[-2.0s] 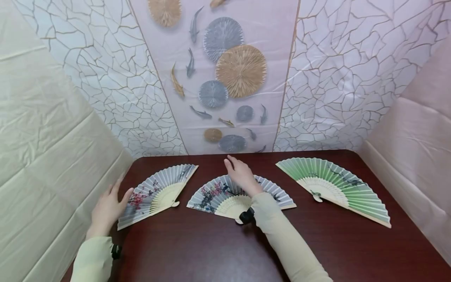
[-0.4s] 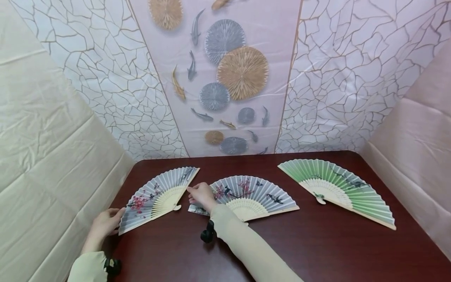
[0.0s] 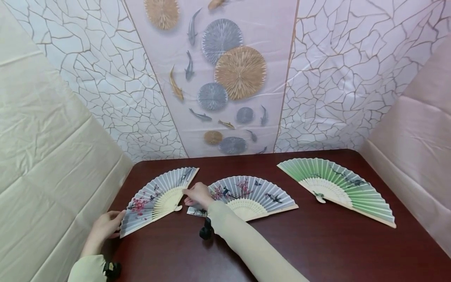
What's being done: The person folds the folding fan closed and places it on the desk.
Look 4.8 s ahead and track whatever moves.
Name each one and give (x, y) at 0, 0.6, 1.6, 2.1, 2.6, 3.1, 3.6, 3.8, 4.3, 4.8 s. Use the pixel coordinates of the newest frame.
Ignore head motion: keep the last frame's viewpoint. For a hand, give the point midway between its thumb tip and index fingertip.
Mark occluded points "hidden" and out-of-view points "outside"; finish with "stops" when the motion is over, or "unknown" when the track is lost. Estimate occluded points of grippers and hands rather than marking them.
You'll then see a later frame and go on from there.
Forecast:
white folding fan with red blossoms: (159, 196) (158, 198) (164, 184) (171, 171) (181, 157) (201, 145) (213, 136) (217, 134) (225, 130) (225, 131)
left hand: (129, 211) (129, 213) (131, 205) (135, 193) (139, 180) (154, 168) (161, 161) (166, 159) (186, 155) (202, 155)
right hand: (190, 192) (188, 196) (193, 184) (199, 176) (211, 169) (232, 163) (244, 160) (248, 158) (255, 158) (257, 160)

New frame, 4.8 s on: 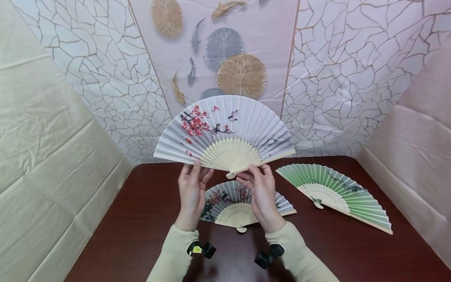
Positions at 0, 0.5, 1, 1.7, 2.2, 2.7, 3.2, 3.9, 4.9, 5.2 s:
white folding fan with red blossoms: (225, 135) (227, 135) (226, 137) (225, 143) (224, 147) (225, 149) (226, 150) (227, 153) stops
left hand: (202, 157) (203, 156) (202, 156) (204, 159) (206, 160) (209, 160) (211, 161) (215, 163) (220, 167) (221, 166)

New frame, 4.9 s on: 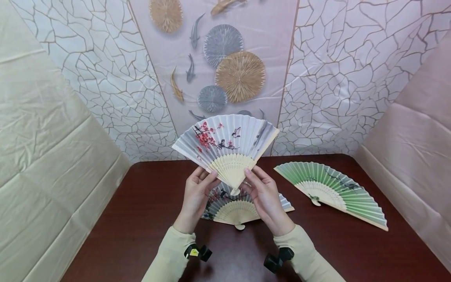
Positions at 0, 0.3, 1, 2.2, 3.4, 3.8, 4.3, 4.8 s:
right hand: (250, 167) (252, 166) (250, 167) (246, 168) (248, 168) (248, 168) (247, 170) (242, 172)

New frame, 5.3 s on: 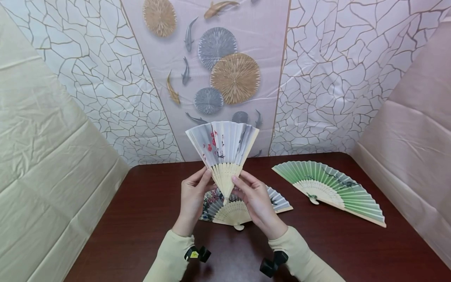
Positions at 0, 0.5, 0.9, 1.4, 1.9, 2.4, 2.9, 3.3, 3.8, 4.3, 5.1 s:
white folding fan with red blossoms: (223, 157) (226, 158) (225, 159) (224, 161) (223, 161) (224, 162) (226, 164) (228, 166) (228, 169) stops
left hand: (216, 167) (220, 169) (219, 170) (220, 171) (220, 173) (221, 175) (225, 175) (226, 177) (228, 179) stops
right hand: (237, 173) (238, 174) (237, 174) (237, 175) (236, 176) (236, 176) (236, 178) (235, 181) stops

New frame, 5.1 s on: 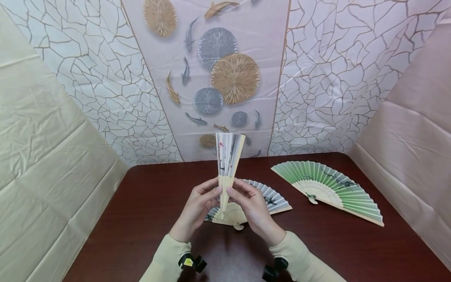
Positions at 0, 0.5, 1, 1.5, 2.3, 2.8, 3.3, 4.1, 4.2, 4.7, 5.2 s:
white folding fan with red blossoms: (227, 171) (227, 172) (227, 173) (227, 175) (214, 171) (201, 168) (171, 186) (150, 201) (151, 201) (153, 204) (155, 213)
left hand: (227, 181) (227, 182) (228, 182) (228, 183) (217, 178) (206, 175) (167, 175) (135, 176) (135, 177) (138, 186) (141, 197)
right hand: (233, 182) (232, 183) (231, 184) (231, 185) (222, 198) (211, 199) (188, 213) (172, 223) (173, 222) (176, 222) (179, 227)

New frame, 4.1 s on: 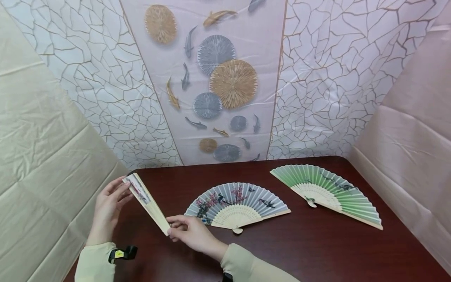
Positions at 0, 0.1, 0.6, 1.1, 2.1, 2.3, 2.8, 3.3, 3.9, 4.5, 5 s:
white folding fan with red blossoms: (149, 204) (150, 203) (152, 207) (154, 215) (153, 223) stops
left hand: (135, 179) (135, 180) (138, 188) (141, 200) (139, 212) (139, 212) (137, 209) (147, 201) (160, 200) (178, 204) (188, 206)
right hand: (171, 225) (172, 224) (175, 225) (178, 230) (178, 235) (178, 235) (185, 237) (203, 242) (236, 241) (257, 232) (263, 223)

